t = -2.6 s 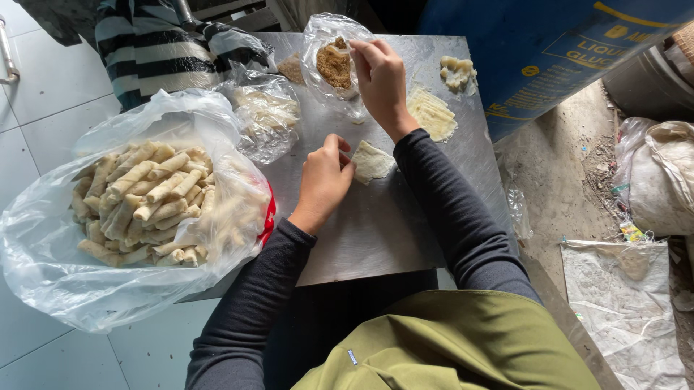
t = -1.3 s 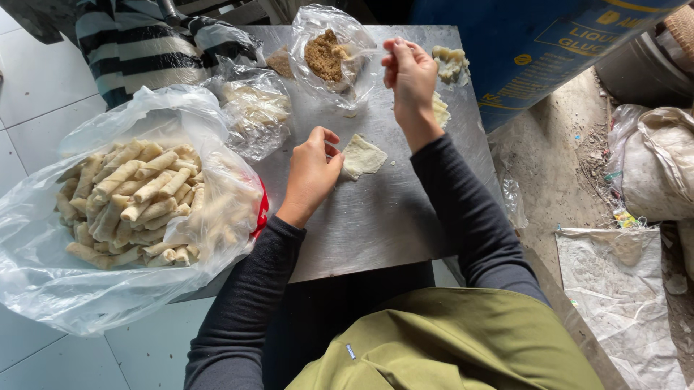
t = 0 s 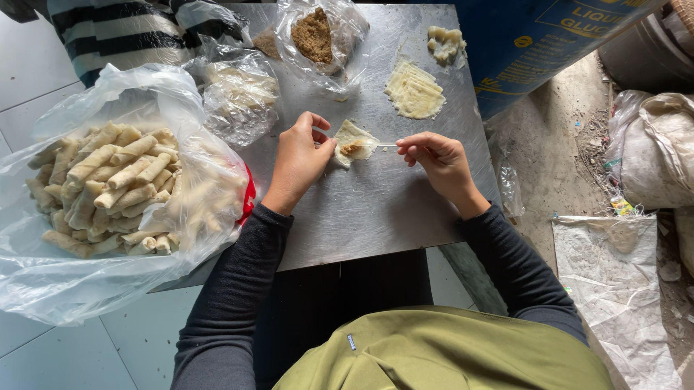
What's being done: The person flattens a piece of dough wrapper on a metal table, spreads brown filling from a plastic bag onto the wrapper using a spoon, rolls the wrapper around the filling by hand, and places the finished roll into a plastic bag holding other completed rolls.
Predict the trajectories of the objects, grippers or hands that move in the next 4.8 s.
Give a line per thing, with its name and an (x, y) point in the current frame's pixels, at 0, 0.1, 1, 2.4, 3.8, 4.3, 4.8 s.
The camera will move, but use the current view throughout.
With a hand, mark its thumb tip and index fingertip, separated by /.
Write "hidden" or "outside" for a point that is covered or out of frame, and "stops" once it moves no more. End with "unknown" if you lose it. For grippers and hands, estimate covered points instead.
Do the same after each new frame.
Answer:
clear plastic spoon: (380, 145) (383, 143) (332, 61) stops
dough wrapper: (354, 143) (354, 143) (358, 142) (351, 137) (347, 131) (346, 127) (347, 136)
left hand: (333, 138)/(325, 127) (335, 137)/(328, 128) (350, 149)/(341, 132) (344, 141)/(341, 136) (345, 134)/(339, 132) (341, 125)/(335, 123) (342, 139)/(337, 138)
right hand: (409, 149)/(401, 145) (415, 147)/(407, 142) (376, 139)/(382, 128) (354, 144)/(356, 138) (347, 135)/(357, 128) (347, 125)/(352, 119) (353, 135)/(356, 128)

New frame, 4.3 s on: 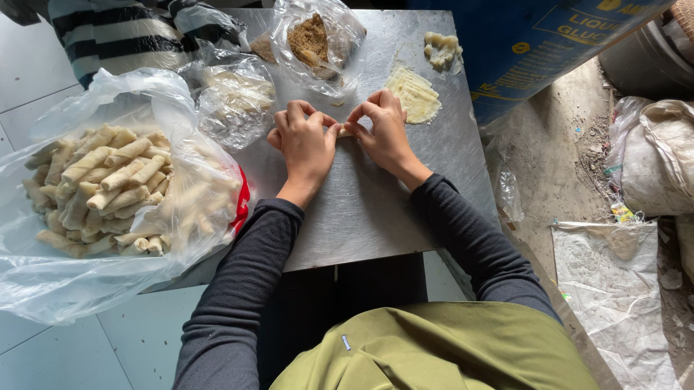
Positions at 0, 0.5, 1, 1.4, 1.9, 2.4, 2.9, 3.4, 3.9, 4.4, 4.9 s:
clear plastic spoon: (331, 67) (331, 67) (331, 67) (331, 67) (331, 67) (331, 67) (331, 67) (331, 67) (331, 67) (331, 67) (332, 38)
dough wrapper: (344, 131) (345, 140) (341, 127) (341, 129) (345, 123) (344, 112) (113, 162) hidden hidden hidden hidden
dough wrapper: hidden hidden hidden hidden hidden (411, 96) (401, 99) (424, 85) (340, 139) (354, 142) (355, 140)
left hand: (339, 129)/(333, 127) (340, 143)/(335, 142) (339, 116)/(333, 113) (341, 138)/(334, 125) (346, 126)/(341, 121) (337, 116)/(341, 110) (97, 173)/(107, 175) (178, 182)/(142, 175) (334, 158)/(310, 152) (346, 157)/(320, 152) (336, 145)/(329, 138)
right hand: (345, 129)/(350, 123) (351, 139)/(354, 132) (364, 100)/(370, 99) (361, 122)/(362, 108) (361, 118)/(364, 113) (473, 66)/(465, 57) (410, 117)/(412, 112) (434, 74)/(431, 74) (349, 153)/(349, 151) (351, 87)/(363, 70) (352, 34)/(348, 30)

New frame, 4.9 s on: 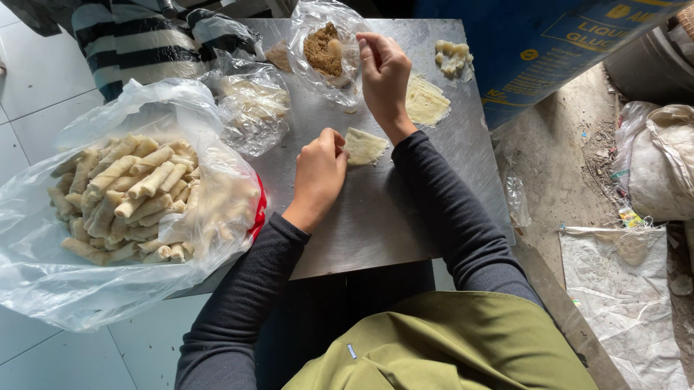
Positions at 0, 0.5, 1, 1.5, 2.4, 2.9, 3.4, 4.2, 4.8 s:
clear plastic spoon: (346, 47) (356, 57) (371, 72) (376, 144) (399, 125) (333, 62) stops
dough wrapper: (364, 146) (362, 148) (360, 149) (358, 148) (360, 149) (363, 149) (361, 150) (353, 144) (350, 145)
left hand: (346, 151)/(339, 145) (341, 150)/(338, 143) (338, 149)/(335, 140) (334, 148)/(333, 138) (340, 143)/(337, 138) (346, 154)/(345, 142) (351, 151)/(346, 142) (352, 158)/(346, 157) (344, 149)/(346, 148)
right hand: (363, 43)/(358, 38) (367, 40)/(356, 41) (411, 65)/(402, 65) (406, 135)/(397, 134) (435, 122)/(425, 118) (372, 99)/(375, 80) (380, 148)/(385, 145) (363, 170)/(358, 161) (357, 149)/(360, 140)

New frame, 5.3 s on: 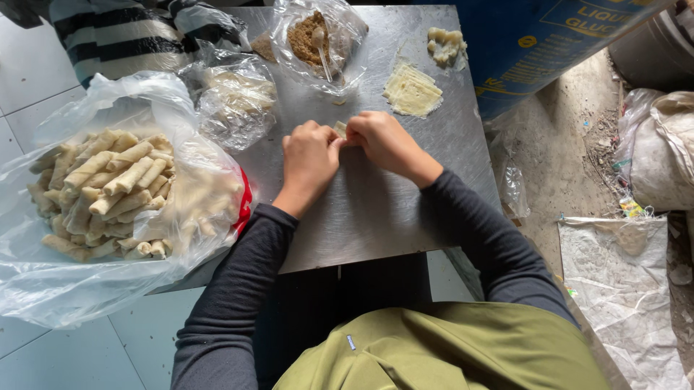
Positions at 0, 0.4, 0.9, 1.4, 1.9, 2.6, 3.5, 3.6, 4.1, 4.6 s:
dough wrapper: (413, 90) (413, 90) (413, 90) (413, 90) (413, 90) (413, 90) (426, 88) (432, 84) (358, 133) (348, 142)
left hand: (342, 142)/(337, 140) (342, 143)/(339, 140) (340, 134)/(331, 132) (339, 130)/(334, 132) (333, 111)/(320, 105) (339, 139)/(330, 136) (379, 139)/(393, 120) (395, 125)/(407, 108) (336, 113)/(343, 121) (347, 143)/(343, 135)
right hand: (346, 141)/(354, 138) (346, 137)/(351, 132) (346, 132)/(353, 125) (351, 130)/(353, 125) (343, 114)/(350, 107) (406, 114)/(410, 101) (440, 62)/(440, 61) (445, 56)/(445, 55) (355, 119)/(355, 112) (338, 102)/(338, 77)

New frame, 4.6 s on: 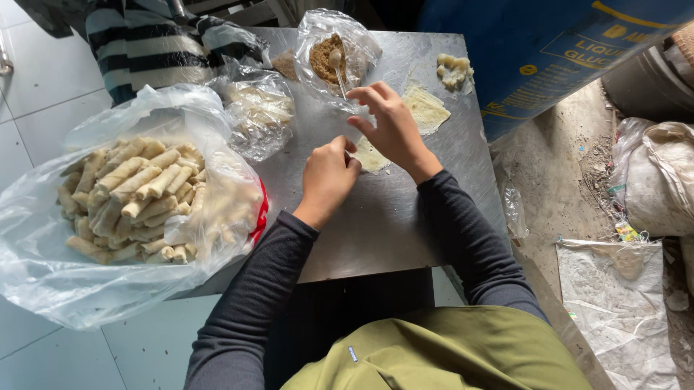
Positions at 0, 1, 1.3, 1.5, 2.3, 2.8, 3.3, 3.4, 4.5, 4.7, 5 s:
clear plastic spoon: (338, 70) (343, 43) (345, 50) (353, 56) (384, 146) (382, 157) (403, 153) (407, 142) (336, 80) stops
left hand: (355, 159)/(351, 151) (364, 157)/(359, 148) (361, 152)/(361, 148) (359, 152)/(358, 147) (352, 152)/(349, 147) (348, 153)/(345, 146) (346, 148)/(347, 145) (346, 148)/(347, 146) (360, 162)/(359, 153) stops
right hand: (349, 119)/(350, 96) (344, 50)/(345, 45) (352, 38)/(352, 41) (361, 40)/(354, 45) (416, 137)/(405, 138) (410, 155)/(403, 152) (435, 154)/(427, 150) (440, 143)/(430, 138) (391, 160)/(395, 157) stops

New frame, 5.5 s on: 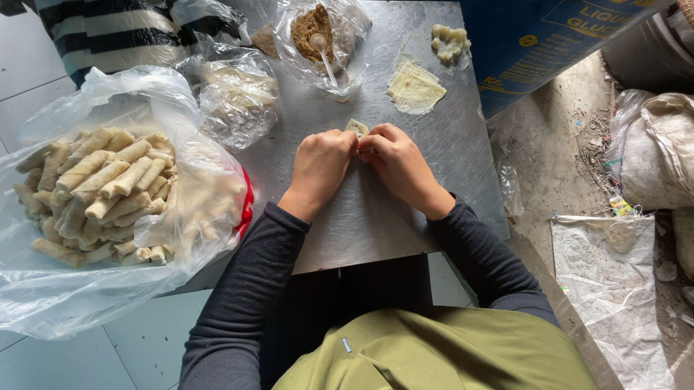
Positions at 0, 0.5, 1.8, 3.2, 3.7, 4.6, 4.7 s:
dough wrapper: (357, 132) (355, 131) (353, 129) (343, 117) (263, 127) hidden hidden
left hand: (354, 145)/(350, 148) (353, 139)/(350, 135) (352, 134)/(346, 134) (354, 117)/(344, 115) (253, 151)/(249, 148) (348, 145)/(347, 132) (374, 124)/(371, 115)
right hand: (363, 156)/(361, 147) (363, 139)/(363, 132) (358, 137)/(364, 130) (400, 77)/(402, 80) (401, 102)/(406, 99) (400, 94)/(404, 93) (412, 80)/(415, 81)

